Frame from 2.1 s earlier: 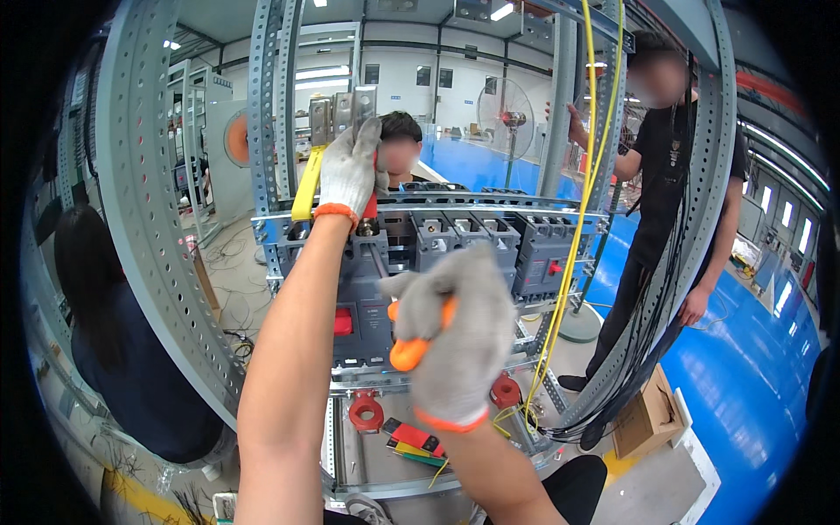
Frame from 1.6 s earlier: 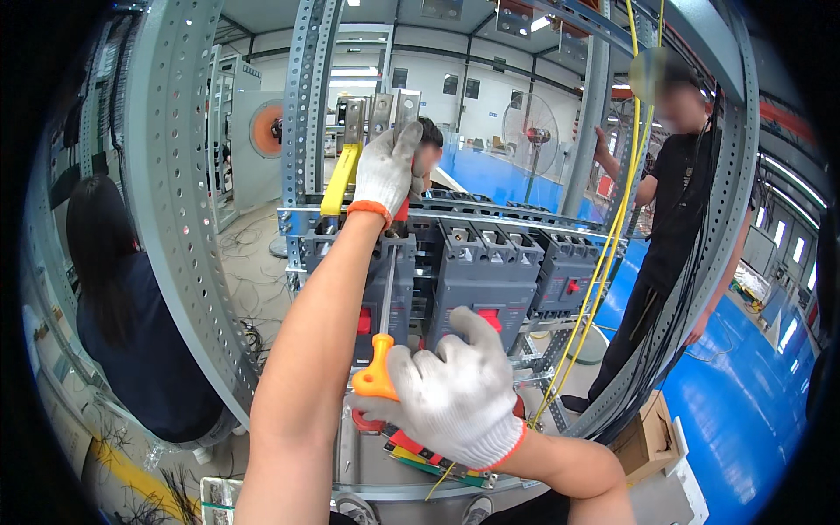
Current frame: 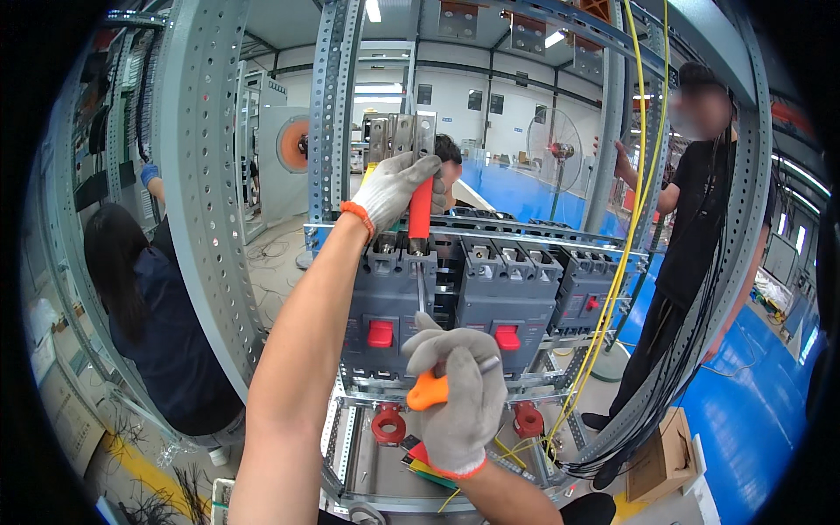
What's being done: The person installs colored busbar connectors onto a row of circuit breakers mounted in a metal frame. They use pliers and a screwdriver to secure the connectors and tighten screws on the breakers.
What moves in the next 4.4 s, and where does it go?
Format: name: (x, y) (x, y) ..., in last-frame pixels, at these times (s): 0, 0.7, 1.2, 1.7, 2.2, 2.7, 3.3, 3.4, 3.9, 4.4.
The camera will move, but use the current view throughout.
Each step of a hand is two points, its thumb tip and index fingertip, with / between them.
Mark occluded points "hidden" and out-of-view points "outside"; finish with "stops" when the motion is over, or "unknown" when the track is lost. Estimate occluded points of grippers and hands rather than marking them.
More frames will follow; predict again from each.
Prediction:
orange T-handle hex wrench: (427, 374) (414, 375) (419, 367) (417, 352) (413, 353) (414, 353) (431, 367) (428, 361) (406, 325) (396, 359)
left hand: (437, 160)/(437, 172) (440, 169)/(440, 177) (438, 166)/(434, 176) (434, 167)/(427, 177) stops
right hand: (441, 357)/(431, 339) (395, 384)/(391, 379) (410, 397)/(398, 373) (411, 423)/(390, 380) (410, 428)/(382, 375) (386, 418)/(382, 391) (447, 370)/(434, 344) (436, 384)/(421, 349) (375, 407)/(373, 373) (428, 341)/(426, 308)

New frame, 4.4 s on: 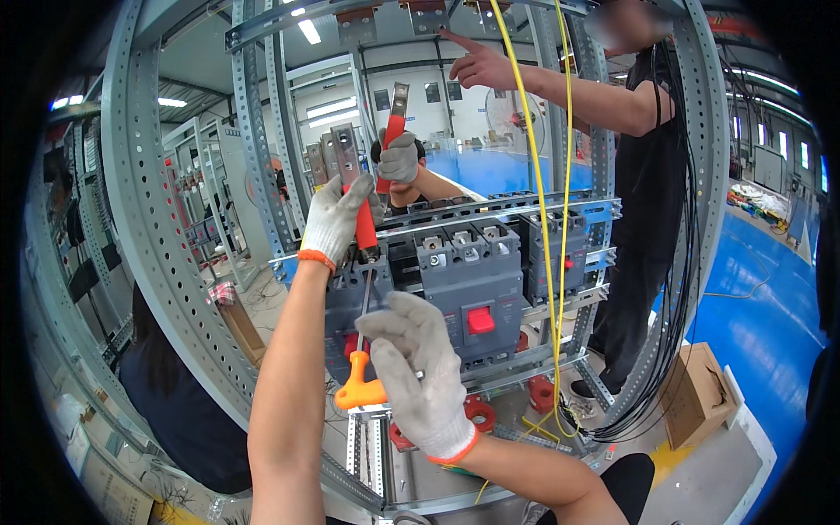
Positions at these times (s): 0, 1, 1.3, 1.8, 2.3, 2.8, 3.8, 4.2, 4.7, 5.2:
orange T-handle hex wrench: (358, 365) (366, 360) (391, 351) (375, 355) (374, 360) (378, 322) (374, 358) (379, 361) (370, 354) (372, 379)
right hand: (385, 342)/(379, 311) (334, 361)/(341, 348) (379, 345)/(427, 292) (371, 389)/(372, 351) (343, 373)/(373, 327) (386, 408)/(385, 386) (377, 395)/(361, 341) (347, 379)/(374, 318) (366, 413)/(353, 390) (352, 339)/(342, 316)

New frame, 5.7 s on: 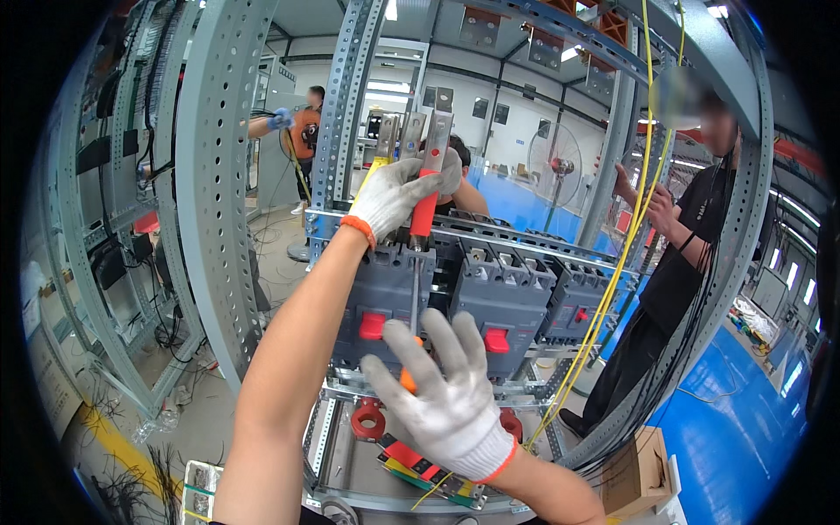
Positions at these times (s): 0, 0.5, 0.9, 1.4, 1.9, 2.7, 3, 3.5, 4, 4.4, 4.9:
orange T-handle hex wrench: (412, 352) (399, 351) (407, 349) (356, 348) (439, 350) (397, 369) (403, 336) (395, 357) (404, 342) (392, 355) (424, 365)
right hand: (403, 386)/(394, 359) (394, 334)/(385, 321) (424, 364)/(422, 329) (338, 350)/(355, 350) (435, 345)/(504, 301) (399, 342)/(392, 318) (368, 378)/(368, 365) (417, 332)/(399, 328) (417, 390)/(389, 350) (384, 389)/(366, 373) (395, 392)/(374, 354)

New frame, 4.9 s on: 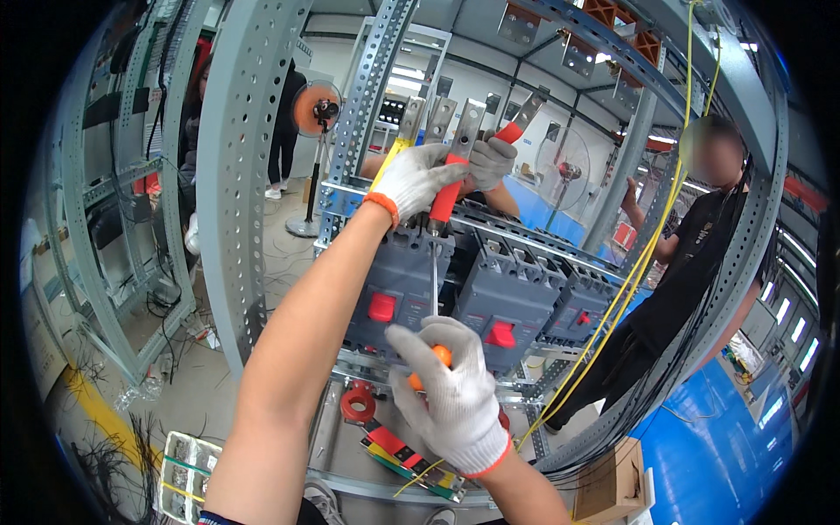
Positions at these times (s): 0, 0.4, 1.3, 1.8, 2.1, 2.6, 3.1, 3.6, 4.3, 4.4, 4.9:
orange T-handle hex wrench: (436, 350) (432, 313) (430, 325) (423, 334) (423, 320) (430, 333) (423, 323) (411, 334) stops
right hand: (402, 377)/(388, 336) (406, 374)/(403, 352) (410, 296)/(402, 313) (454, 277)/(427, 330) (434, 269)/(407, 323) (465, 283)/(449, 333) (463, 321)/(470, 301) (413, 353)/(421, 315) (393, 355)/(410, 313) stops

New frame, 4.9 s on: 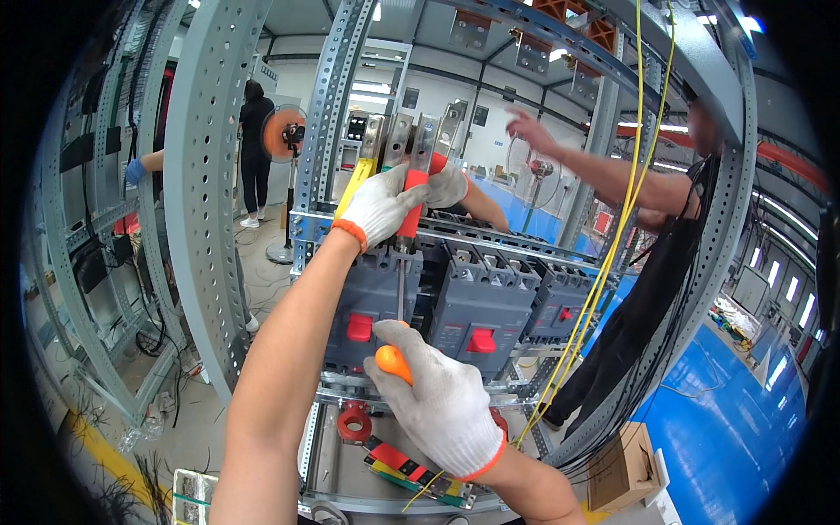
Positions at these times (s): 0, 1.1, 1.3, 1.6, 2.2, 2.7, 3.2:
left hand: (426, 187)/(412, 189) (424, 191)/(413, 189) (421, 203)/(410, 196) (424, 204)/(414, 199) (425, 206)/(419, 193) (412, 178)/(405, 181) (396, 194)/(366, 182)
right hand: (374, 374)/(388, 327) (381, 390)/(383, 343) (378, 384)/(382, 337) (387, 378)/(393, 334) (385, 385)/(387, 339) (388, 384)/(388, 342) (390, 380)/(393, 336)

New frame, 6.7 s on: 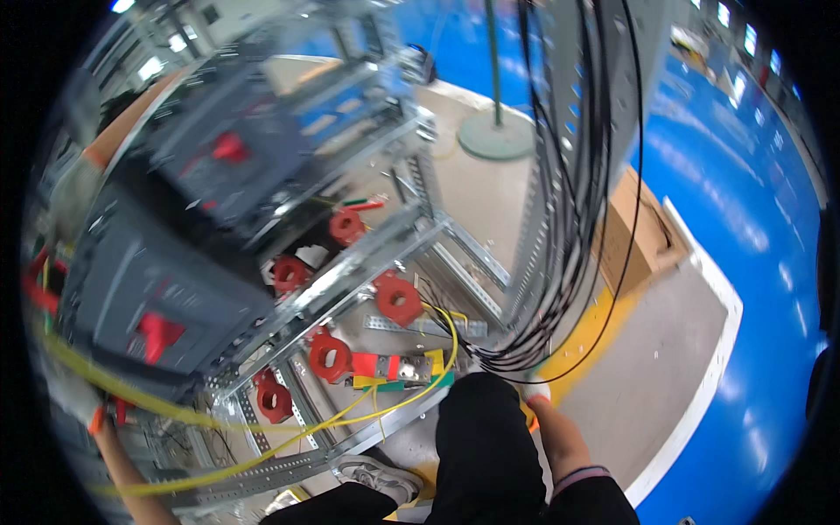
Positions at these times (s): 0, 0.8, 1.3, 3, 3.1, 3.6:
green-sleeved busbar: hidden (627, 402) hidden (389, 431) (394, 429) (384, 437)
left hand: (55, 347)/(44, 331) (81, 296)/(77, 284) unknown
right hand: (519, 380)/(523, 383) (663, 399)/(661, 399) unknown

